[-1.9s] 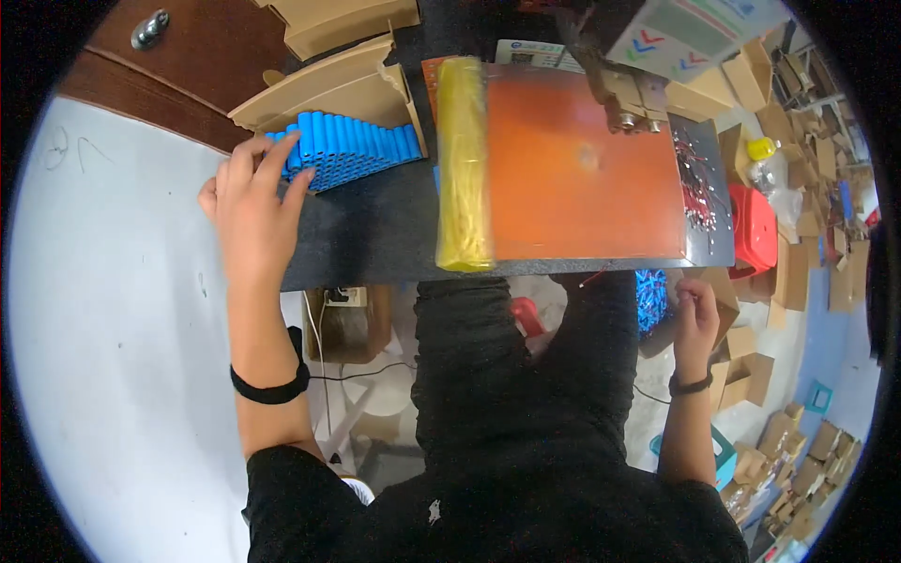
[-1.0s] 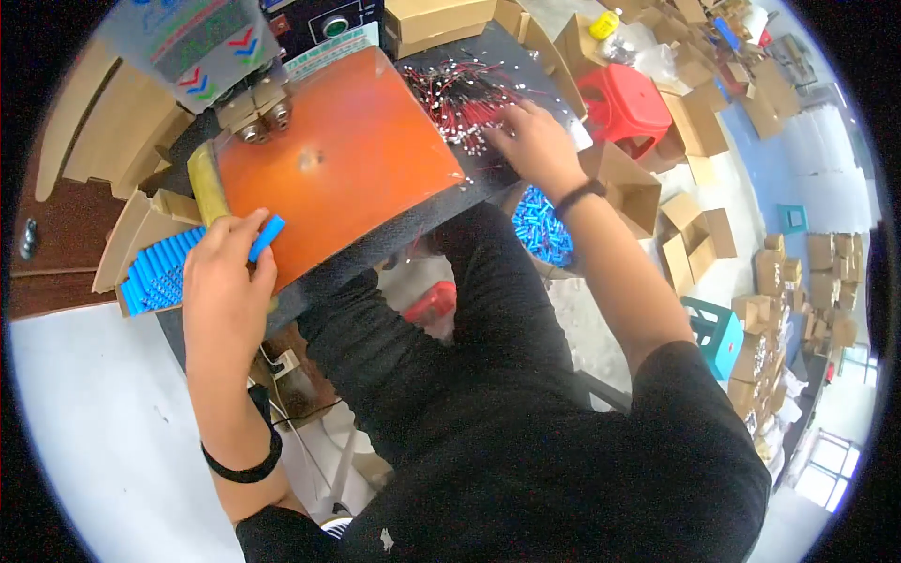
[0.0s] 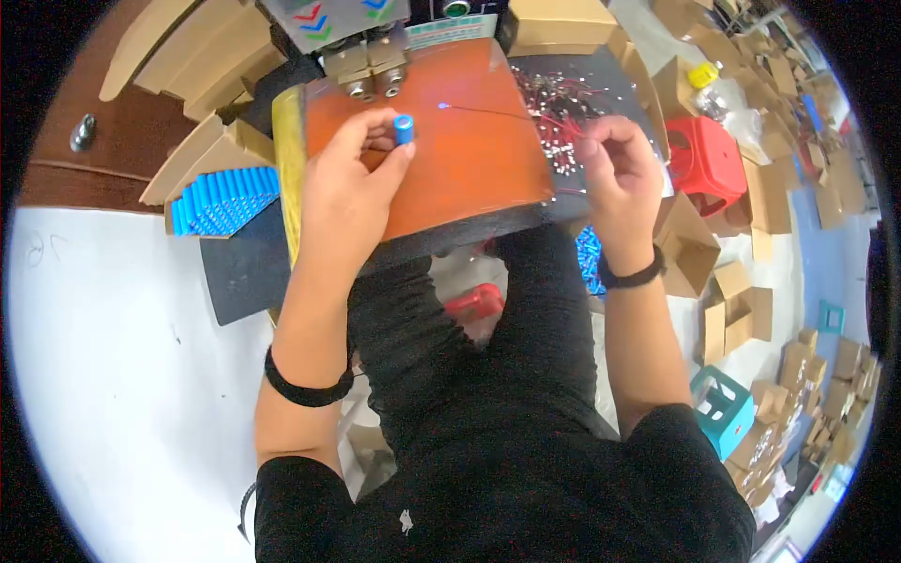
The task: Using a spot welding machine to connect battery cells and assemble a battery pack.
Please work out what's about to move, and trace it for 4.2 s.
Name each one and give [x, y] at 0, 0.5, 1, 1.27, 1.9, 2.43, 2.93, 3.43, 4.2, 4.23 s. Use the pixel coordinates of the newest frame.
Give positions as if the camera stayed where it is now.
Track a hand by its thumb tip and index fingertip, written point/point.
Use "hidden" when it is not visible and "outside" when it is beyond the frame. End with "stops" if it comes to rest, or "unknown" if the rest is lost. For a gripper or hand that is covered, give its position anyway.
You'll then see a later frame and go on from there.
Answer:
blue battery cell: [404, 131] [390, 121] [392, 118] [396, 127] [390, 123] [392, 113] [391, 110] [564, 166] hidden hidden
red and black wire lead: [528, 118] [487, 111] [476, 113] [477, 100] [449, 106] [432, 100] [430, 105] [601, 156] hidden hidden
left hand: [407, 146]/[393, 118] [391, 135]/[377, 118] [391, 135]/[375, 116] [394, 140]/[380, 119] [399, 145]/[389, 127] [399, 128]/[386, 116] [398, 128]/[381, 115] [305, 195]/[288, 174] [197, 202]/[192, 185] [194, 201]/[189, 184]
right hand: [586, 139]/[588, 137] [536, 131]/[535, 125] [534, 130]/[536, 125] [534, 124]/[535, 116] [479, 114]/[482, 110] [463, 105]/[468, 96] [456, 112]/[464, 102] [623, 142]/[621, 139] [648, 186]/[651, 173] [631, 171]/[634, 159]

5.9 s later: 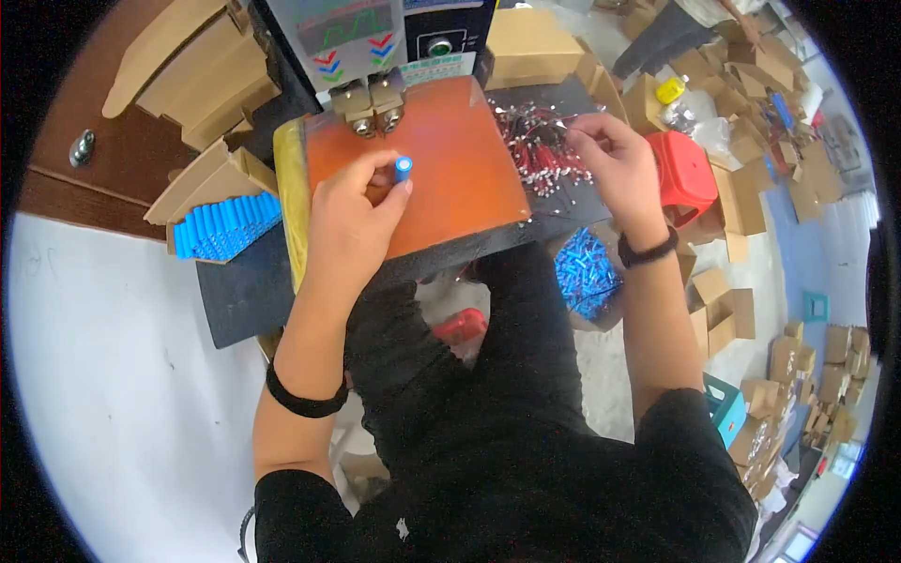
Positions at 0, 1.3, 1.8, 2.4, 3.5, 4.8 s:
blue battery cell: [403, 169] [382, 141] [366, 180] [392, 144] [387, 141] hidden
red and black wire lead: [558, 127] [457, 124] [450, 146] [407, 133] [402, 132] hidden
left hand: [405, 188]/[394, 165] [392, 157]/[376, 147] [388, 188]/[382, 164] [406, 160]/[393, 154] [402, 149]/[377, 144] [187, 249]/[178, 229]
right hand: [574, 137]/[569, 134] [469, 132]/[470, 134] [479, 119]/[477, 116] [417, 125]/[417, 130] [413, 132]/[416, 127] [626, 281]/[632, 270]

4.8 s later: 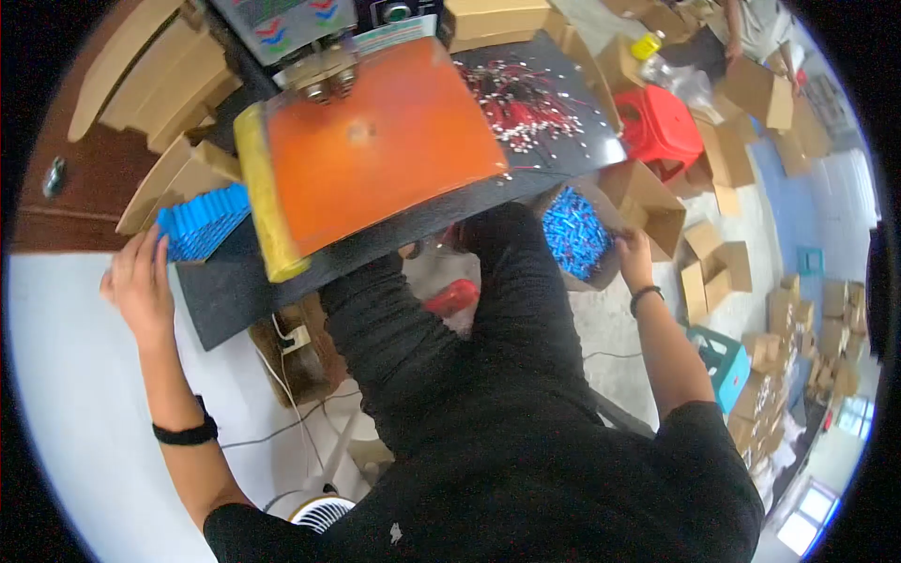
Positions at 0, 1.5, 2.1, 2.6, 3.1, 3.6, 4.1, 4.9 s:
blue battery cell: hidden [367, 135] [357, 118] [360, 112] [367, 150] [356, 113] [357, 112] [631, 201]
red and black wire lead: hidden [462, 106] [418, 91] [415, 99] [412, 109] [378, 105] [376, 103] [650, 196]
left hand: [166, 249]/[156, 230] [372, 152]/[358, 126] [363, 136]/[346, 114] [366, 134]/[347, 123] [379, 165]/[371, 142] [364, 127]/[347, 113] [364, 126]/[357, 110] [194, 231]/[185, 196]
right hand: [620, 241]/[625, 229] [498, 102]/[498, 80] [449, 74]/[448, 60] [466, 88]/[463, 75] [443, 90]/[436, 60] [400, 95]/[392, 54] [398, 95]/[387, 53] [654, 194]/[653, 171]

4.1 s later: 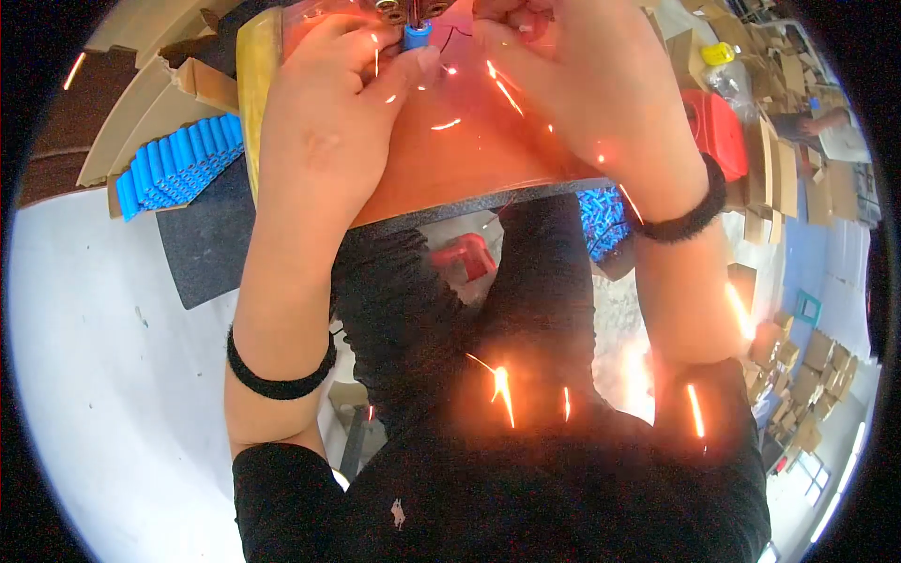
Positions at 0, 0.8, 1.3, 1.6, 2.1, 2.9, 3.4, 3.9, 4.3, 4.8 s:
blue battery cell: [417, 38] [688, 220] hidden hidden hidden hidden hidden hidden hidden hidden
red and black wire lead: [465, 32] [709, 222] hidden hidden hidden hidden hidden hidden hidden hidden
blue battery cell: hidden hidden [154, 161] [309, 125] [433, 89] [443, 88] [449, 80] [445, 79] [417, 44] [410, 40]
red and black wire lead: hidden hidden hidden hidden hidden hidden hidden [685, 79] [550, 42] [525, 37]
left hand: [426, 60]/[414, 36] [166, 181]/[156, 136] [158, 167]/[149, 141] [317, 135]/[297, 105] [450, 107]/[432, 80] [450, 113]/[430, 74] [461, 105]/[443, 69] [448, 104]/[432, 70] [431, 73]/[406, 44] [421, 63]/[392, 40]
right hand: [503, 31]/outside [713, 221]/[721, 199] [673, 164]/[675, 154] [622, 111]/[630, 107] [619, 111]/[626, 106] [640, 100]/[645, 96] [627, 102]/[633, 97] [705, 106]/[705, 98] [602, 75]/[605, 65] [583, 68]/[585, 59]

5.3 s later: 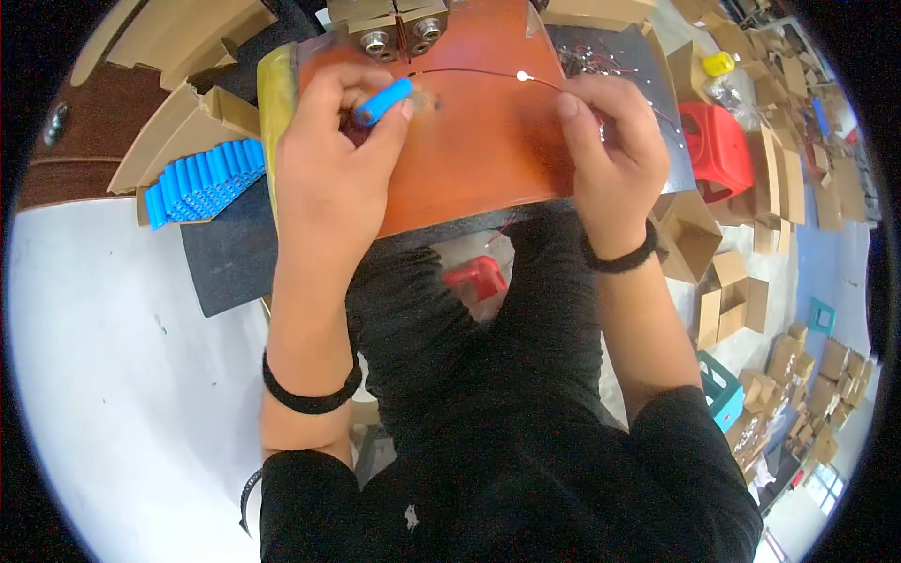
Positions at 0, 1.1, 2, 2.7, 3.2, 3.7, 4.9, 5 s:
blue battery cell: [383, 101] [412, 73] [396, 97] [416, 81] [415, 74] [425, 103] [412, 74] [412, 73]
red and black wire lead: [518, 76] [512, 64] [531, 59] [511, 89] [516, 82] [477, 61] [449, 58] [448, 58]
left hand: [402, 100]/[378, 77] [426, 95]/[400, 82] [407, 126]/[395, 93] [430, 103]/[404, 75] [422, 100]/[403, 79] [427, 131]/[420, 93] [403, 95]/[387, 77] [403, 95]/[387, 78]
right hand: [569, 100]/[570, 90] [567, 88]/[566, 77] [586, 97]/[588, 84] [563, 116]/[567, 106] [566, 108]/[571, 97] [504, 68]/[505, 65] [477, 57]/[476, 56] [471, 58]/[471, 56]

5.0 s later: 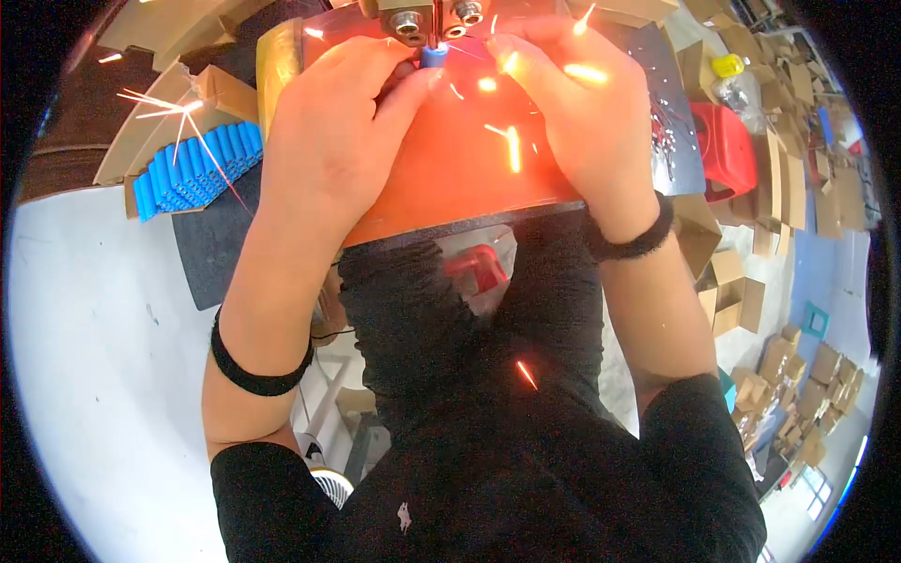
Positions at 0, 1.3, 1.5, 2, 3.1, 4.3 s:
blue battery cell: hidden [286, 153] [385, 128] [435, 97] [457, 90] [427, 61]
red and black wire lead: hidden hidden hidden [664, 97] [561, 88] [561, 63]
left hand: [424, 80]/[405, 59] [251, 172]/[250, 135] [366, 151]/[382, 106] [426, 113]/[424, 77] [451, 115]/[435, 73] [435, 87]/[417, 61]
right hand: [503, 45]/[501, 42] [646, 128]/[653, 124] [643, 131]/[648, 130] [682, 106]/[681, 92] [591, 90]/[581, 93] [625, 91]/[612, 76]

